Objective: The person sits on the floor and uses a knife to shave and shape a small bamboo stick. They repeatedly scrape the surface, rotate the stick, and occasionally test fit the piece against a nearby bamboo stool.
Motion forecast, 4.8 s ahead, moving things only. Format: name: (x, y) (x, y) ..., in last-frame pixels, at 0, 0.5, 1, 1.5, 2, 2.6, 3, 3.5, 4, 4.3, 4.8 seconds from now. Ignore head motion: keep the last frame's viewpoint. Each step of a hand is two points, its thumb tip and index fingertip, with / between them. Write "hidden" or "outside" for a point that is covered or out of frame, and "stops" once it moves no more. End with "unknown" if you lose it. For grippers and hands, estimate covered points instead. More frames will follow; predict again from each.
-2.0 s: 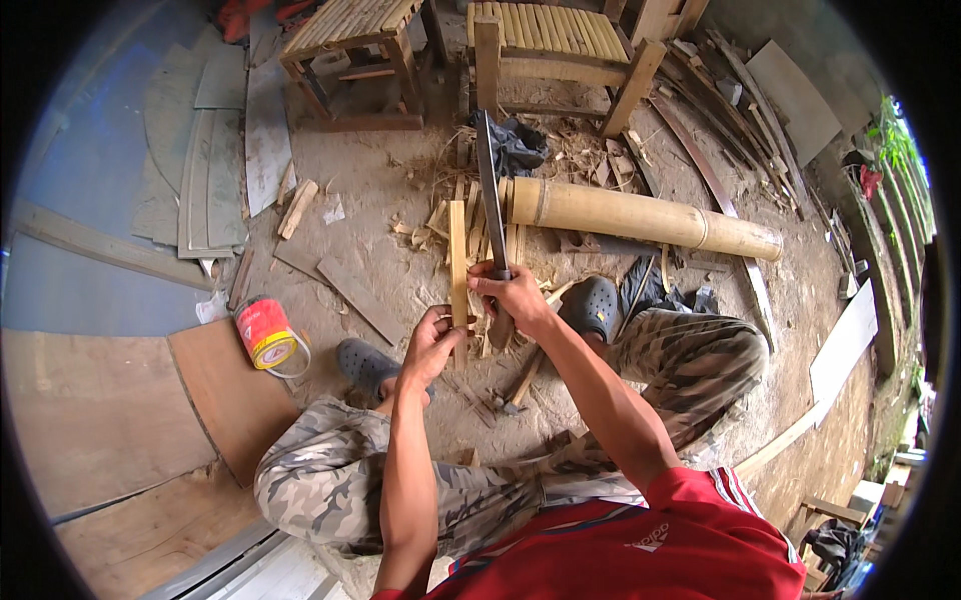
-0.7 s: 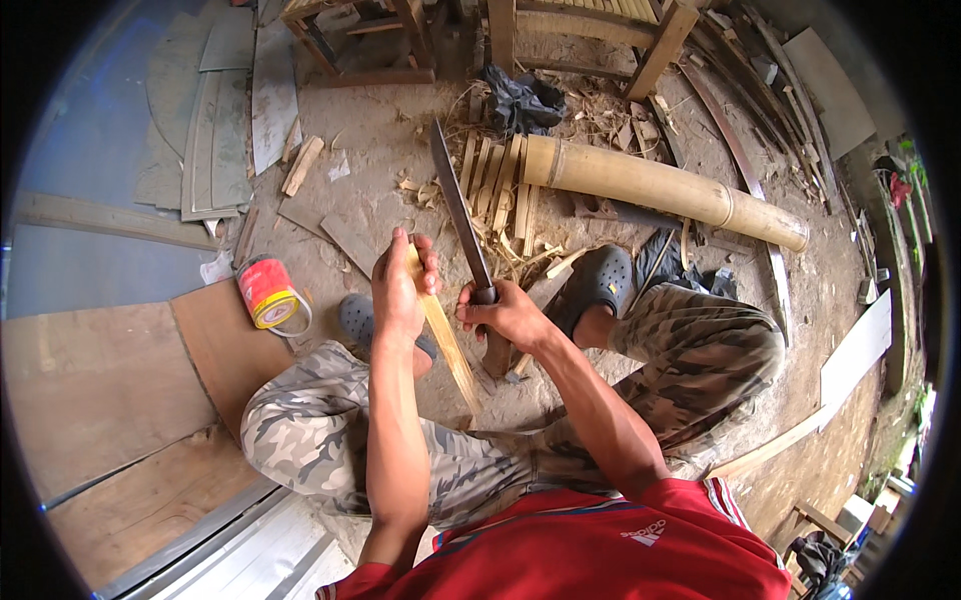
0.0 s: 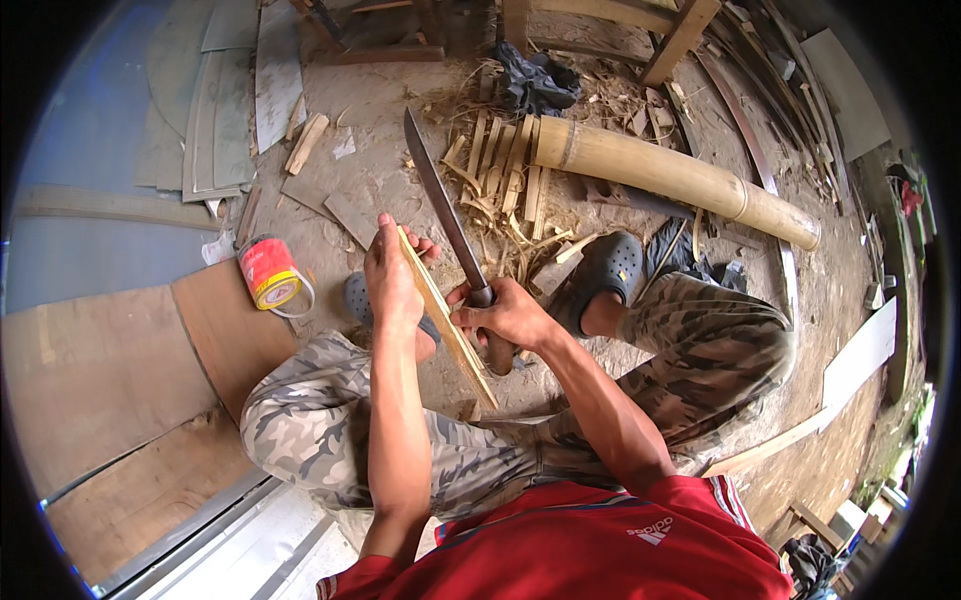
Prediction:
flat bamboo stick: (446, 318) (440, 335) (375, 337) (403, 245) (414, 255) (431, 255) stops
long dark-bladed knife: (449, 222) (468, 222) (648, 186) (582, 211) (476, 270) (468, 258) (458, 265) (451, 255) (462, 243) (453, 247) (447, 240)
left hand: (380, 215)/(404, 228) (436, 229)/(437, 246) (323, 247)/(336, 256) (378, 241)/(376, 247) (399, 246)/(410, 258) (419, 244)/(422, 266) (423, 244)/(432, 256) (408, 250)/(424, 259) (412, 248)/(424, 257) (418, 245)/(432, 253) (413, 248)/(423, 255)
right hand: (454, 321)/(453, 307) (465, 308)/(463, 300) (607, 211)/(604, 210) (559, 249)/(562, 252) (483, 303)/(499, 310) (484, 298)/(493, 312) (473, 297)/(485, 311) (468, 287)/(480, 298) (476, 282)/(482, 294) (474, 284)/(480, 293) (462, 285)/(469, 297)

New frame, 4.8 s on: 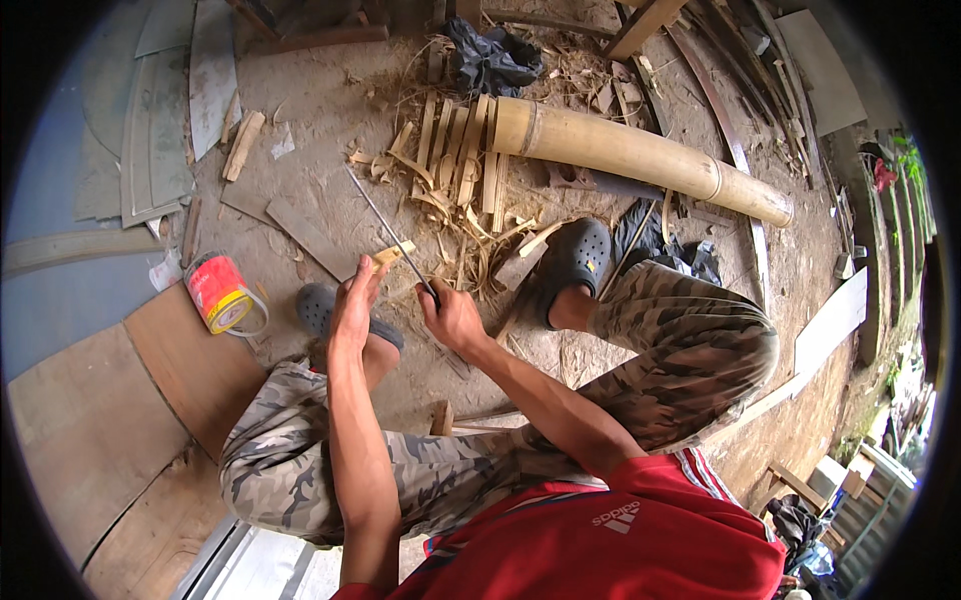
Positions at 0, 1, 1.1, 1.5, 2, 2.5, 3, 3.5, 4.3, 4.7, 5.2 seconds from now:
long dark-bladed knife: (399, 243) (409, 288) (410, 262) (380, 279) (416, 281) (422, 271) (433, 273) (403, 302) (401, 282) (374, 277) (401, 265)
left hand: (363, 259)/(376, 260) (361, 270)/(380, 268) (363, 269)/(381, 267) (342, 269)/(368, 269) (339, 267)/(365, 264) (336, 260)/(359, 259) (341, 260)/(366, 258) (333, 272)/(358, 267) (356, 285)/(376, 276) (345, 285)/(367, 274) (331, 282)/(358, 271)
right hand: (420, 292)/(429, 302) (423, 305)/(428, 310) (433, 301)/(440, 307) (415, 310)/(424, 315) (432, 307)/(443, 313) (448, 312)/(456, 318) (453, 314)/(461, 324) (431, 322)/(439, 327) (422, 308)/(429, 314) (420, 304)/(428, 308) (431, 307)/(438, 315)

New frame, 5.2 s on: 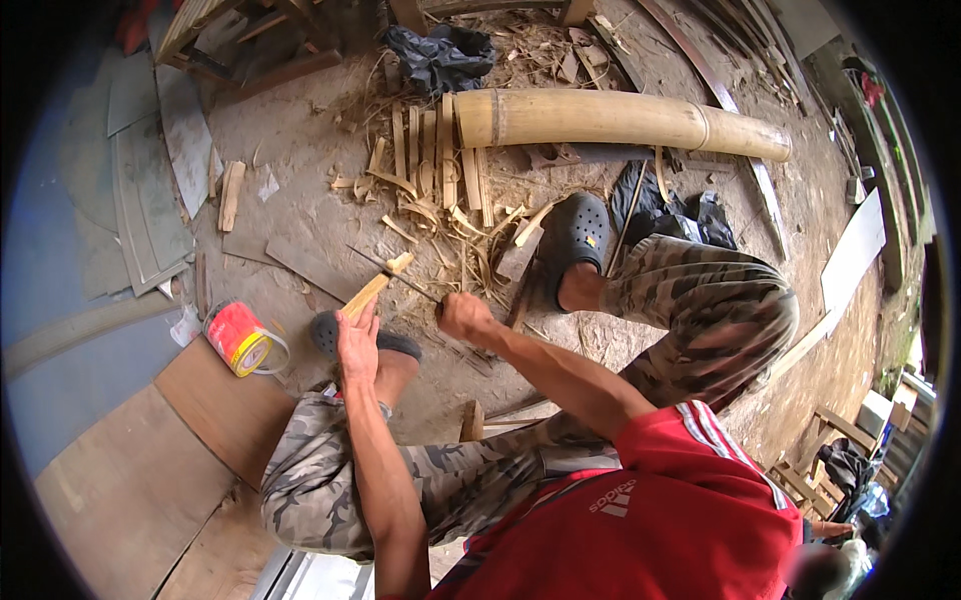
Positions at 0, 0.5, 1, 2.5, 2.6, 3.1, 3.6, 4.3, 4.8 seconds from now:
long dark-bladed knife: (402, 279) (434, 276) (406, 270) (398, 267) (392, 297) (422, 264) (379, 294) (420, 273) (390, 281)
left hand: (335, 312)/(361, 295) (336, 309)/(364, 294) (350, 294)/(377, 285) (348, 286)/(373, 276) (341, 291)/(368, 283) (350, 292)/(376, 283) (344, 299)/(369, 289) (339, 297)/(367, 285) (363, 285)/(384, 279)
right hand: (440, 314)/(449, 320) (443, 310)/(450, 314) (418, 295)/(426, 284) (430, 306)/(442, 306) (419, 315)/(432, 315) (441, 303)/(449, 304) (431, 315)/(440, 312) (444, 311)/(453, 311) (433, 321)/(443, 318)

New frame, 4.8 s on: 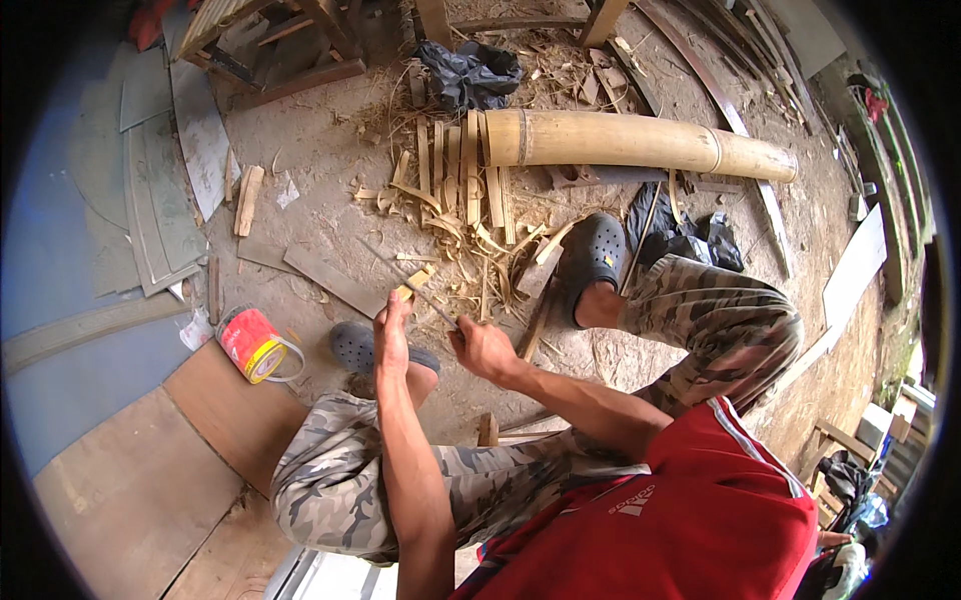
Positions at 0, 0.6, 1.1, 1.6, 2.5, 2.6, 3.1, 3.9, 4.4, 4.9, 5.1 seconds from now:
flat bamboo stick: (408, 288) (406, 286) (406, 287) (408, 289) (398, 292) (397, 291) (403, 287) (405, 288) (405, 286) (387, 284) (394, 280)
long dark-bladed knife: (416, 289) (451, 282) (454, 285) (440, 296) (425, 308) (457, 304) (417, 303) (443, 282) (459, 300) (490, 266) (524, 263)
left hand: (392, 293)/(410, 288) (383, 290)/(406, 284) (378, 296)/(398, 285) (380, 300)/(401, 289) (359, 304)/(387, 290) (361, 303)/(388, 291) (364, 298)/(392, 286) (374, 302)/(398, 288) (373, 299)/(395, 289) (377, 277)/(377, 277) (404, 266)/(396, 267)
right hand: (457, 332)/(466, 329) (478, 316)/(490, 316) (471, 323)/(479, 326) (463, 336)/(476, 335) (470, 340)/(477, 340) (482, 338)/(486, 338) (455, 346)/(467, 345) (464, 322)/(471, 324) (486, 331)/(490, 336) (527, 300)/(538, 297) (579, 301)/(595, 284)

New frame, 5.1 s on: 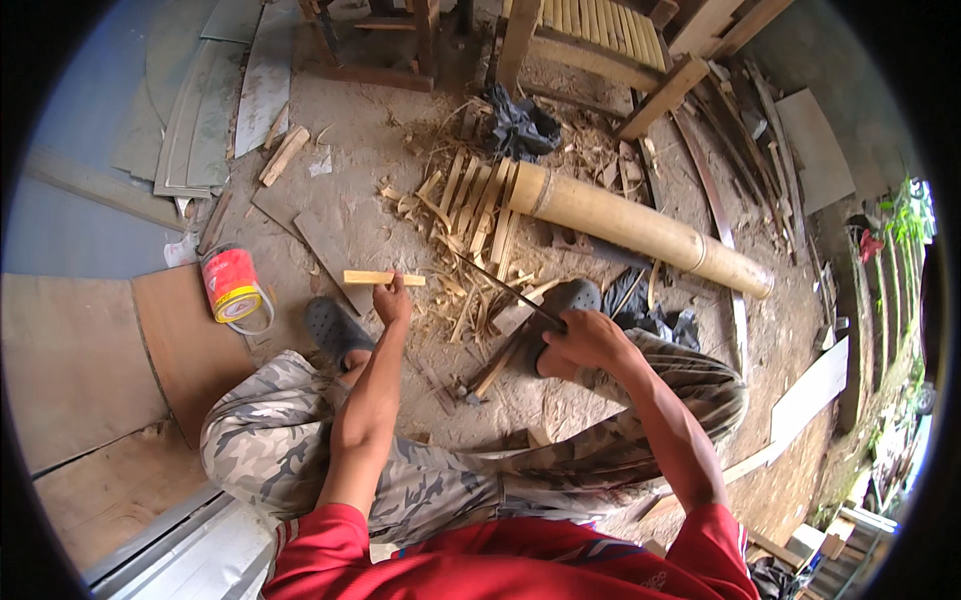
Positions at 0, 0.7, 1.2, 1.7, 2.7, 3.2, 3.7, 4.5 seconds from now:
flat bamboo stick: (384, 279) (428, 253) (509, 285) (534, 277) (491, 303) (492, 303) (484, 310) (474, 327)
long dark-bladed knife: (510, 291) (519, 198) (573, 201) (597, 192) (447, 333) (448, 323) (434, 349) (467, 307)
left hand: (399, 269)/(390, 269) (414, 233)/(459, 252) (499, 272)/(517, 287) (498, 337)/(512, 348) (478, 358)/(491, 367) (479, 363)/(488, 371) (468, 373)/(486, 350) (451, 394)/(468, 365)
right hand: (549, 336)/(565, 328) (528, 288)/(545, 302) (539, 265)/(540, 271) (560, 266)/(564, 275) (520, 355)/(527, 341) (524, 341)/(530, 331) (521, 342)/(523, 330) (521, 319)/(530, 313)

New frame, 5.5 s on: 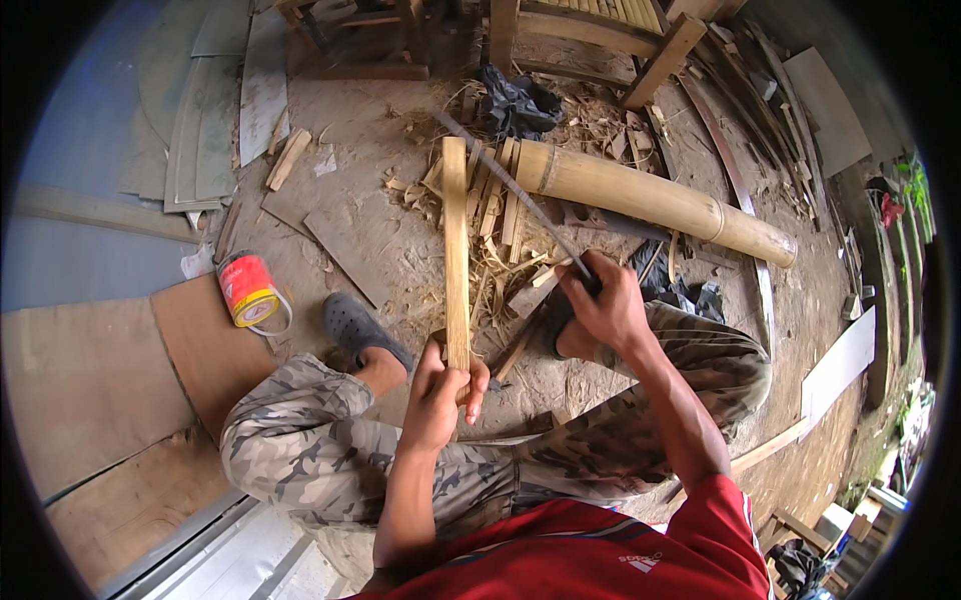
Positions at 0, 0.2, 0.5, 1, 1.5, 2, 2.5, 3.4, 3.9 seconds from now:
flat bamboo stick: (456, 267) (465, 264) (479, 276) (468, 297) (480, 305) (483, 314) (468, 315) (487, 300) (501, 298)
long dark-bladed knife: (526, 201) (449, 310) (432, 354) (454, 307) (465, 297) (481, 269) (443, 323) (458, 295) (478, 266)
left hand: (462, 364)/(472, 337) (471, 347)/(482, 345) (483, 359)/(490, 344) (477, 363)/(487, 340) (486, 368)/(493, 346) (481, 392)/(493, 366) (480, 368)/(485, 351) (493, 347)/(496, 347) (504, 347)/(510, 349)
right hand: (565, 277)/(579, 282) (537, 331)/(543, 316) (518, 357)/(527, 343) (528, 319)/(534, 312) (531, 312)/(534, 302) (542, 290)/(549, 286) (525, 330)/(530, 316) (528, 311)/(533, 302) (544, 290)/(552, 284)

